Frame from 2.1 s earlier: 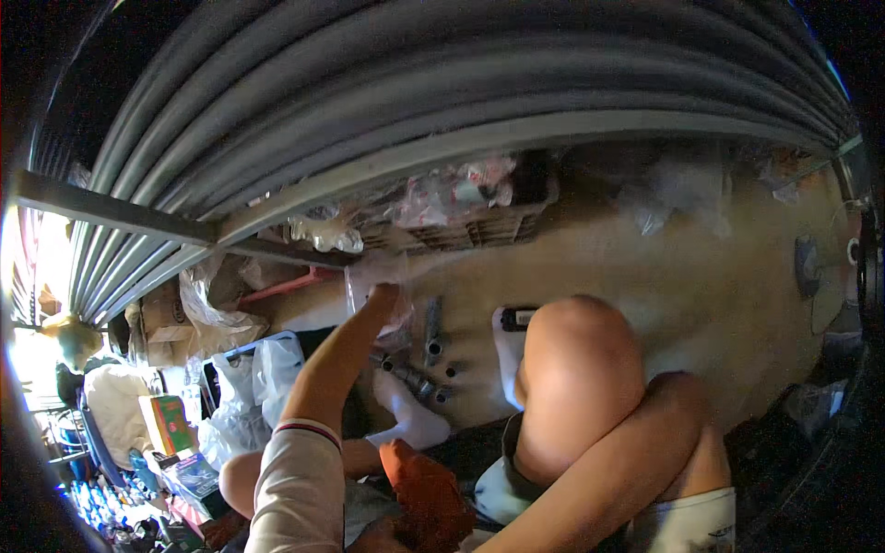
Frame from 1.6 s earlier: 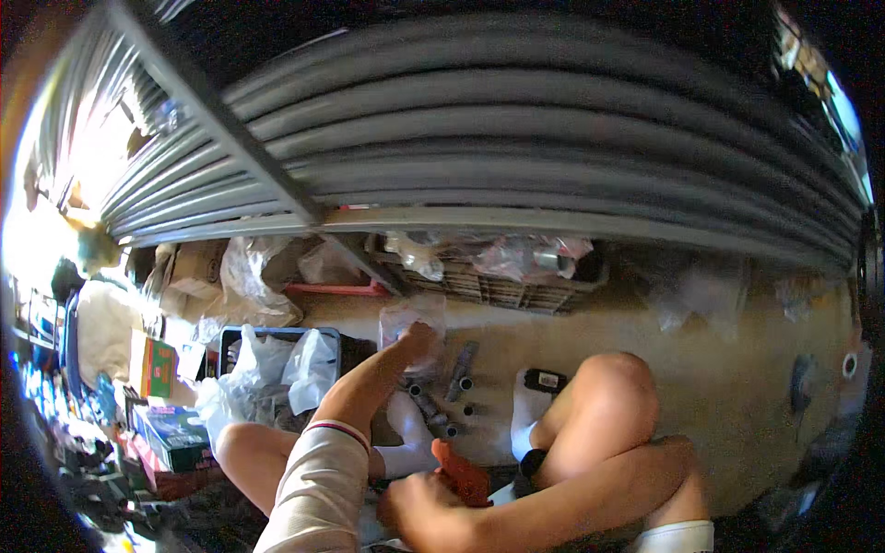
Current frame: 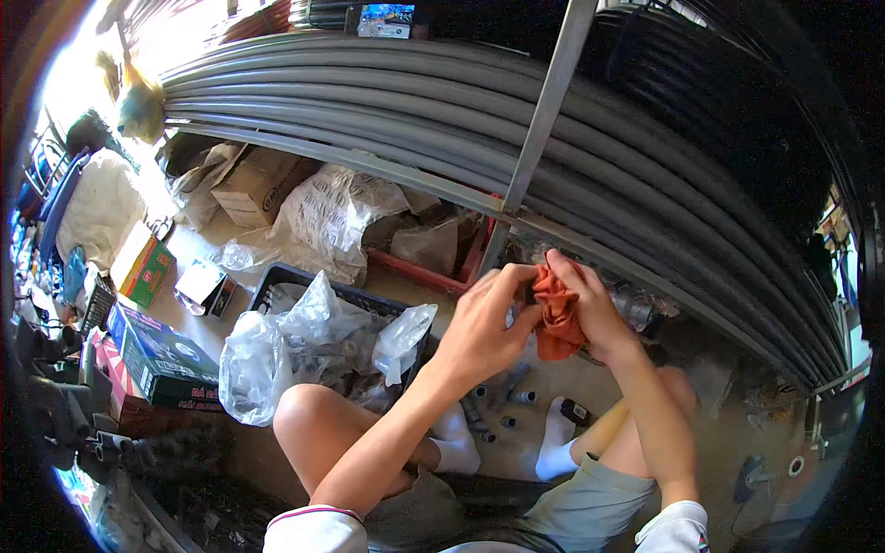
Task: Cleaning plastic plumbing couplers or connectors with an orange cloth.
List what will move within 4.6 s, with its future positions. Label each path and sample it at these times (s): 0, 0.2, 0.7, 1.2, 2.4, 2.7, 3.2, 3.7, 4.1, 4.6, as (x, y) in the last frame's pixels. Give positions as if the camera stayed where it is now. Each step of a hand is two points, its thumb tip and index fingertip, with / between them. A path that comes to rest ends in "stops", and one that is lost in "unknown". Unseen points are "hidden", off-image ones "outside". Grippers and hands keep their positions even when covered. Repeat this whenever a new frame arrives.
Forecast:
orange cloth: (557, 312) (542, 294) (516, 276) (554, 260) (531, 327) (511, 320) (560, 290) (554, 318) (557, 305) (544, 312)
gray plastic pipe coupler: (527, 294) (504, 287) (499, 269) (494, 249) (494, 304) (496, 287) (500, 261) (521, 308) (517, 301) (510, 294)
left hand: (536, 306)/(532, 271) (521, 288)/(511, 267) (488, 247)/(492, 256) (484, 246)/(477, 234) (505, 274)/(498, 287) (492, 266)/(492, 285) (490, 286)/(491, 254) (508, 320)/(524, 291) (512, 314)/(522, 289) (515, 286)/(518, 277)
right hand: (554, 252)/(536, 274) (547, 252)/(541, 267) (512, 271)/(524, 255) (554, 236)/(552, 231) (518, 326)/(520, 241) (498, 321)/(500, 252) (554, 269)/(567, 239) (539, 270)/(524, 287) (559, 263)/(538, 272) (541, 271)/(528, 281)

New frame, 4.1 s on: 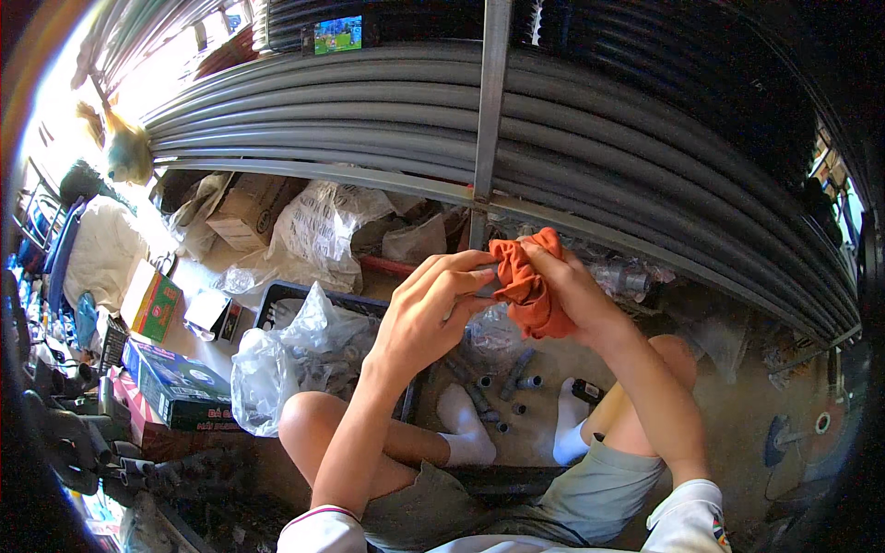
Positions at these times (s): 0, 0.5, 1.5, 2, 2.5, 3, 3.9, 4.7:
orange cloth: (532, 283) (520, 292) (508, 271) (513, 306) (479, 277) (471, 280) (482, 276) (487, 290)
gray plastic pipe coupler: (485, 283) (481, 277) (463, 273) (521, 316) hidden hidden hidden (510, 263)
left hand: (484, 297)/(486, 271) (482, 269)/(486, 260) (457, 260)/(472, 263) (494, 299)/(496, 288) (456, 269)/(463, 238) (442, 265)/(473, 249) (490, 271)/(487, 239) (475, 263)/(475, 245)
right hand: (527, 241)/(509, 253) (510, 251)/(500, 263) (496, 234)/(523, 250) (495, 236)/(464, 279) (472, 226)/(468, 265) (460, 241)/(493, 215) (488, 284)/(480, 246) (502, 249)/(496, 244)

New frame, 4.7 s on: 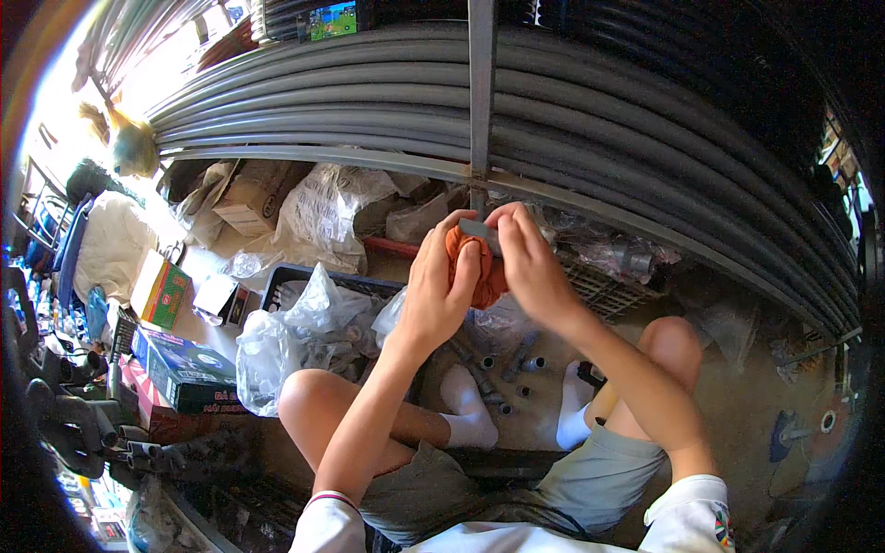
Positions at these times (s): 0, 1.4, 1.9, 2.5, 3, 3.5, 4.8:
orange cloth: (477, 267) (453, 272) (512, 285) (377, 235) (396, 238) (398, 243) (424, 250)
gray plastic pipe coupler: (478, 232) (488, 248) (523, 353) (538, 402) (530, 404) stops
left hand: (464, 239)/(465, 222) (440, 231)/(445, 246) (497, 263)/(475, 273) (344, 201)/(354, 190) (368, 202)/(379, 183) (378, 206)/(391, 191) (392, 217)/(406, 204)
right hand: (492, 225)/(487, 220) (472, 257)/(479, 233) (534, 245)/(541, 302) (535, 414)/(545, 396) (527, 289)/(527, 288) unknown

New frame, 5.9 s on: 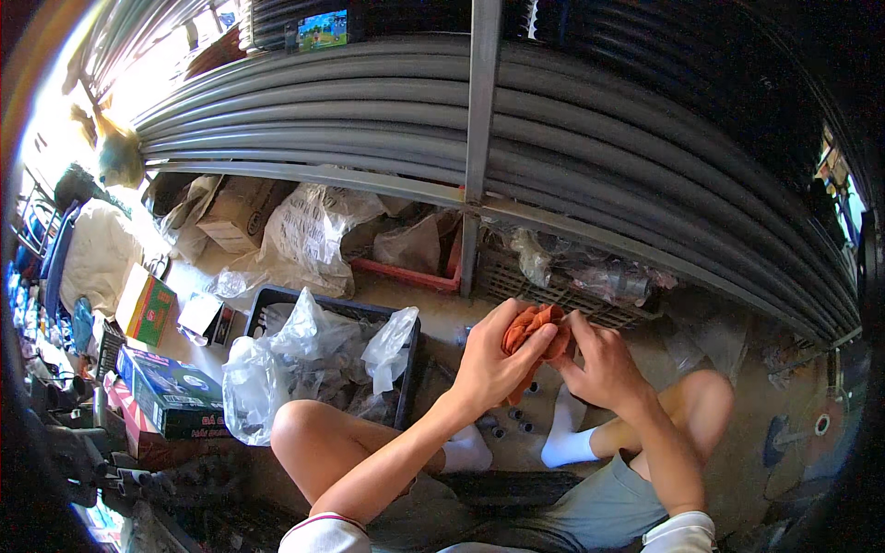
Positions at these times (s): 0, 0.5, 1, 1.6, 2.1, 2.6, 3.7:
gray plastic pipe coupler: (570, 346) (574, 337) (578, 328) hidden hidden (567, 346) (567, 340)
left hand: (552, 328)/(535, 317) (545, 319)/(528, 324) (539, 306)/(539, 299) (546, 321)/(540, 308) (537, 313)/(527, 319) (534, 309)/(525, 318) (535, 309)/(528, 332)
right hand: (553, 352)/(563, 329) (548, 344)/(548, 335) (554, 335)/(563, 315) (560, 335)/(564, 320) (552, 338)/(560, 323) (550, 334)/(550, 325) (545, 341)/(557, 323)

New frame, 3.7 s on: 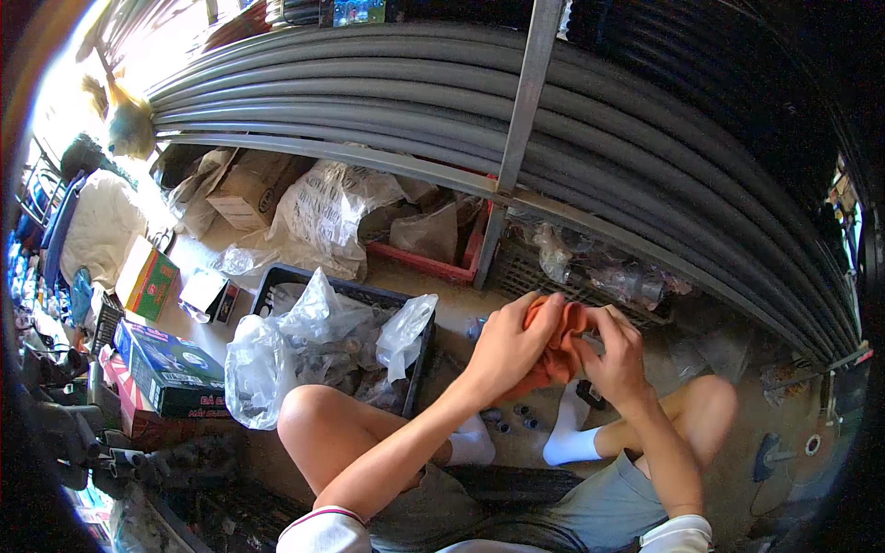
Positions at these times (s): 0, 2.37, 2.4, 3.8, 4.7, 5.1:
orange cloth: (555, 343) (538, 349) (538, 349) (533, 308) (552, 305) (512, 381)
gray plastic pipe coupler: (589, 336) (571, 339) (571, 339) (561, 331) (563, 324) (553, 327)
left hand: (562, 304)/(551, 326) (541, 341)/(545, 320) (540, 341)/(545, 320) (550, 293)/(552, 290) (559, 315)/(551, 302) (546, 293)/(537, 311)
right hand: (567, 336)/(580, 319) (576, 349)/(585, 325) (576, 349)/(585, 324) (559, 341)/(567, 313) (565, 318)/(570, 315) (549, 335)/(559, 312)

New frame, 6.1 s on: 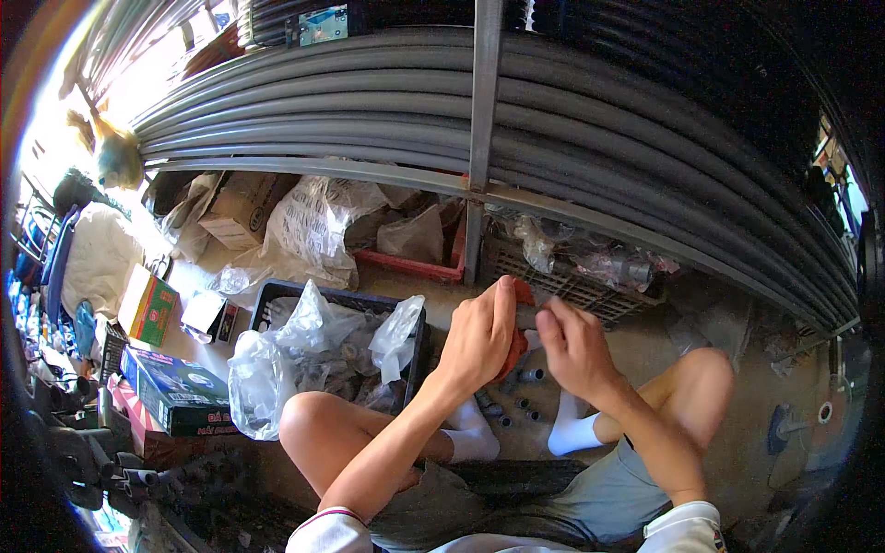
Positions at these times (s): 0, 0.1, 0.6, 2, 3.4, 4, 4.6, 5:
orange cloth: (516, 332) (518, 335) (508, 331) (522, 325) (548, 326) (529, 335) (536, 334) (377, 272)
gray plastic pipe coupler: (531, 319) (540, 311) (552, 301) (551, 316) (577, 313) (573, 309) (569, 305) (543, 389)
left hand: (511, 282)/(513, 300) (522, 284)/(533, 297) (518, 294)/(518, 284) (525, 292)/(530, 309) (543, 333)/(545, 324) (535, 301)/(540, 320) (532, 297)/(533, 300) (303, 248)/(348, 223)
right hand: (533, 320)/(545, 317) (560, 295)/(558, 326) (576, 283)/(574, 324) (548, 324)/(553, 303) (579, 287)/(568, 326) (554, 307)/(561, 324) (571, 291)/(570, 303) (547, 390)/(549, 376)

